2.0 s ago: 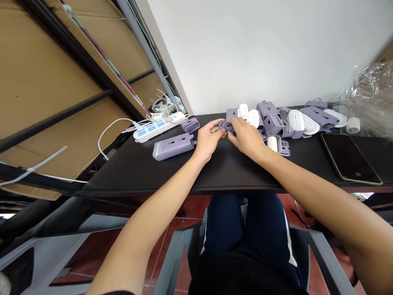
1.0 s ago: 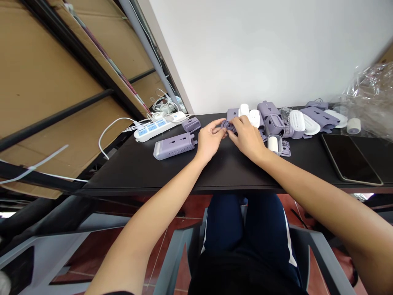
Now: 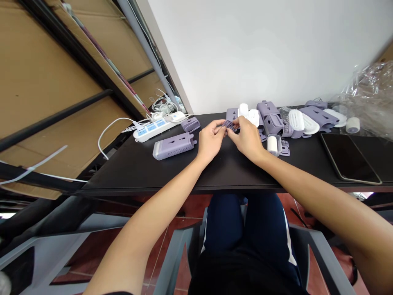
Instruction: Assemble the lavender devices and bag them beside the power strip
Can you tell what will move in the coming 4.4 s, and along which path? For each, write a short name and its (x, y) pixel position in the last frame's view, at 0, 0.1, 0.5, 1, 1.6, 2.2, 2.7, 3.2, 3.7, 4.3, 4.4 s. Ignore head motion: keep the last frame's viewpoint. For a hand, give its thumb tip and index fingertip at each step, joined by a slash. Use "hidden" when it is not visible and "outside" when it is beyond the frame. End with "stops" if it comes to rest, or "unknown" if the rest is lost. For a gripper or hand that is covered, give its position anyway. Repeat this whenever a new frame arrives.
small lavender oval plate: (230, 125) (230, 125) (230, 124) (231, 124) (231, 126) (229, 128) (230, 129) (232, 132) (234, 132) (235, 135) (235, 136)
metal coil spring: (235, 128) (235, 128) (236, 127) (236, 128) (258, 151) (258, 152) (251, 145) (234, 130) (237, 116) (220, 122) (220, 122)
left hand: (226, 128)/(228, 122) (226, 128)/(228, 122) (226, 127)/(228, 122) (228, 129)/(231, 119) (231, 135)/(232, 118) (228, 131)/(230, 118) (229, 130)/(232, 123) (230, 129)/(226, 131) (231, 131)/(229, 119) (235, 137)/(234, 128) (235, 138)/(234, 129)
right hand: (229, 129)/(231, 126) (229, 129)/(231, 126) (229, 129)/(232, 126) (229, 131)/(231, 127) (228, 132)/(232, 131) (227, 132)/(233, 131) (233, 122)/(236, 130) (234, 124)/(239, 128) (236, 124)/(239, 128) (236, 128)/(240, 131) (235, 129)/(240, 132)

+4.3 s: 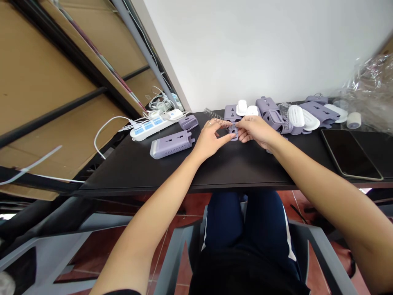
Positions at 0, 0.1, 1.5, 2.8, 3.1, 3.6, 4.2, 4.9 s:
small lavender oval plate: (233, 133) (233, 134) (237, 141) (237, 136) (234, 132) (220, 136) stops
metal coil spring: (218, 119) (218, 119) (218, 130) (215, 125) (212, 111) (219, 105) (219, 110) (216, 111)
left hand: (234, 135)/(232, 126) (234, 136)/(233, 126) (236, 143)/(236, 135) (235, 136)/(233, 127) (227, 123)/(225, 122) (222, 121)/(218, 120) (223, 121)/(221, 122) (220, 120)/(222, 120)
right hand: (234, 125)/(239, 128) (234, 126)/(239, 129) (236, 133)/(241, 134) (237, 128)/(243, 131) (235, 123)/(239, 131) (268, 97)/(267, 106) (256, 130)/(260, 135) (259, 136)/(253, 136)

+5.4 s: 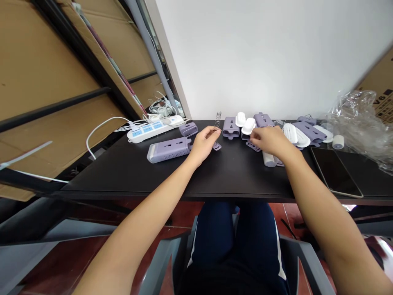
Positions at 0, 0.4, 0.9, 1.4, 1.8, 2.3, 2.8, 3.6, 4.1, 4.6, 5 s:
small lavender oval plate: (217, 146) (212, 140) (230, 156) hidden hidden hidden hidden hidden hidden hidden (241, 141)
metal coil spring: (218, 123) (220, 121) (233, 133) (249, 118) (238, 126) (227, 134) (224, 137) (223, 137) (223, 137) (223, 137) (225, 133)
short lavender end cap: (189, 129) (189, 129) (189, 129) (194, 118) (208, 124) (216, 132) (220, 135) (221, 137) (223, 139) (219, 134) (211, 128)
left hand: (220, 130)/(221, 131) (219, 132)/(221, 132) (230, 135)/(232, 135) (198, 122)/(198, 114) (204, 117)/(217, 115) (216, 120)/(226, 118) (221, 119)/(230, 123) (222, 122)/(232, 124) (224, 123)/(234, 124) (218, 119)/(226, 122) (206, 111)/(213, 117)
right hand: (256, 136)/(253, 138) (252, 124)/(252, 122) (232, 124)/(233, 129) (251, 112)/(241, 122) (236, 132)/(234, 129) (233, 138)/(231, 134) (230, 140)/(228, 137) (229, 139)/(228, 139) (228, 139)/(227, 141) (228, 139)/(229, 135) (245, 118)/(239, 123)

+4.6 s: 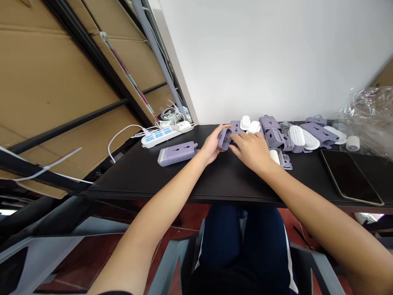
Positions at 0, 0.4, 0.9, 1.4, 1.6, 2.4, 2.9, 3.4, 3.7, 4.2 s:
small lavender oval plate: hidden (244, 145) (250, 180) (233, 163) (234, 164) (242, 139) (231, 173) (227, 169) stops
metal coil spring: (228, 141) (228, 137) (244, 165) (238, 151) (240, 151) (257, 125) (238, 160) (234, 160) stops
short lavender end cap: (224, 138) (214, 133) (231, 141) (250, 130) (254, 131) (285, 110) (248, 142) (240, 150) stops
long perforated lavender housing: (177, 154) (177, 154) (177, 154) (178, 153) (180, 152) (221, 140) (204, 127) (210, 133) (217, 136) (227, 125)
white oval brush head: (254, 127) (254, 127) (254, 127) (254, 127) (254, 127) (254, 127) (254, 127) (254, 125) (253, 125) (255, 109)
left hand: (222, 124)/(231, 126) (211, 116)/(218, 122) (238, 128)/(237, 130) (185, 142)/(185, 136) (183, 161)/(178, 141) (221, 152)/(215, 131) (209, 138)/(198, 123) (213, 145)/(202, 127) (215, 149)/(210, 128) (227, 137)/(216, 120)
right hand: (232, 143)/(233, 139) (248, 122)/(243, 127) (233, 136)/(233, 128) (248, 125)/(256, 130) (246, 126)/(255, 131) (274, 111)/(270, 116) (245, 138)/(247, 134) (250, 127)/(254, 122) (250, 131)/(256, 126) (264, 110)/(260, 116)

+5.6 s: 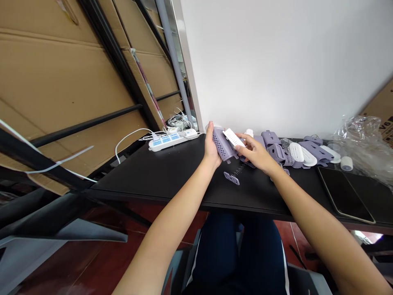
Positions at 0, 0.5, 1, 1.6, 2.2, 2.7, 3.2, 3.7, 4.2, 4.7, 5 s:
small lavender oval plate: (232, 178) (232, 178) (232, 178) (232, 178) (232, 178) (232, 178) (232, 178) (232, 178) (233, 179) (261, 140) (258, 140)
metal coil spring: (238, 170) (238, 170) (238, 170) (238, 170) (238, 170) (238, 170) hidden hidden hidden (243, 153) (253, 153)
short lavender end cap: (249, 162) (249, 162) (249, 162) (249, 162) (249, 162) (249, 162) (249, 162) (249, 162) (249, 162) (227, 164) (241, 161)
long perforated lavender housing: (223, 143) (224, 144) (223, 143) (222, 144) (223, 146) (225, 147) (227, 148) (232, 151) (211, 138) (218, 140) (219, 140)
white oval brush head: (234, 138) (238, 139) (241, 139) (234, 140) (233, 144) (234, 144) (236, 146) (239, 145) (211, 129) (216, 131) (219, 132)
left hand: (211, 121)/(221, 127) (210, 121)/(224, 128) (208, 120)/(221, 126) (208, 122)/(217, 125) (212, 123)/(218, 125) (215, 125)/(228, 134) (222, 127)/(230, 137) (228, 129)/(237, 140) (193, 134)/(207, 133) (203, 132)/(216, 133) (205, 132)/(218, 133)
right hand: (235, 148)/(234, 136) (245, 137)/(239, 143) (249, 138)/(243, 143) (235, 149)/(233, 136) (235, 150)/(233, 139) (233, 148)/(232, 137) (232, 146)/(230, 140) (240, 143)/(235, 141) (229, 176)/(234, 168) (261, 144)/(254, 141) (260, 143)/(254, 142)

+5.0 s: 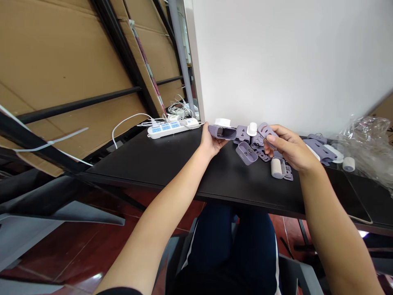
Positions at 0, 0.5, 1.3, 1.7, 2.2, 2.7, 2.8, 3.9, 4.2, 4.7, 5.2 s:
small lavender oval plate: (266, 133) (252, 138) (247, 134) hidden hidden hidden hidden hidden hidden hidden hidden
metal coil spring: (258, 147) hidden hidden (249, 140) (245, 142) (245, 138) (244, 136) (239, 137) (240, 138) (239, 139) hidden
short lavender end cap: (246, 153) (255, 159) (245, 144) (249, 146) (254, 148) (255, 143) (256, 139) (256, 142) (255, 140) (251, 142) (248, 143)
long perforated lavender housing: (221, 132) (224, 129) (224, 128) (227, 132) (223, 133) (223, 132) (221, 130) (224, 134) (226, 134) (228, 135) (229, 136)
white oval brush head: (222, 123) (229, 118) (229, 117) (232, 122) (228, 125) (227, 123) (225, 121) (229, 125) (232, 126) (236, 128) (238, 128)
left hand: (207, 122)/(221, 124) (205, 110)/(211, 112) (206, 113)/(207, 111) (211, 116)/(214, 118) (210, 117)/(211, 123) (212, 118)/(210, 122) (208, 118)/(210, 122) (211, 121)/(224, 125) (214, 121)/(228, 126) (218, 121)/(232, 127) (221, 124)/(235, 130)
right hand: (267, 136)/(260, 136) (248, 140)/(245, 137) (246, 136)/(243, 131) (245, 140)/(239, 141) (255, 158)/(255, 143) (253, 148)/(255, 134) (253, 144)/(255, 132) (249, 147)/(252, 130) (247, 146)/(251, 131) (246, 147)/(248, 132) (241, 149)/(244, 133)

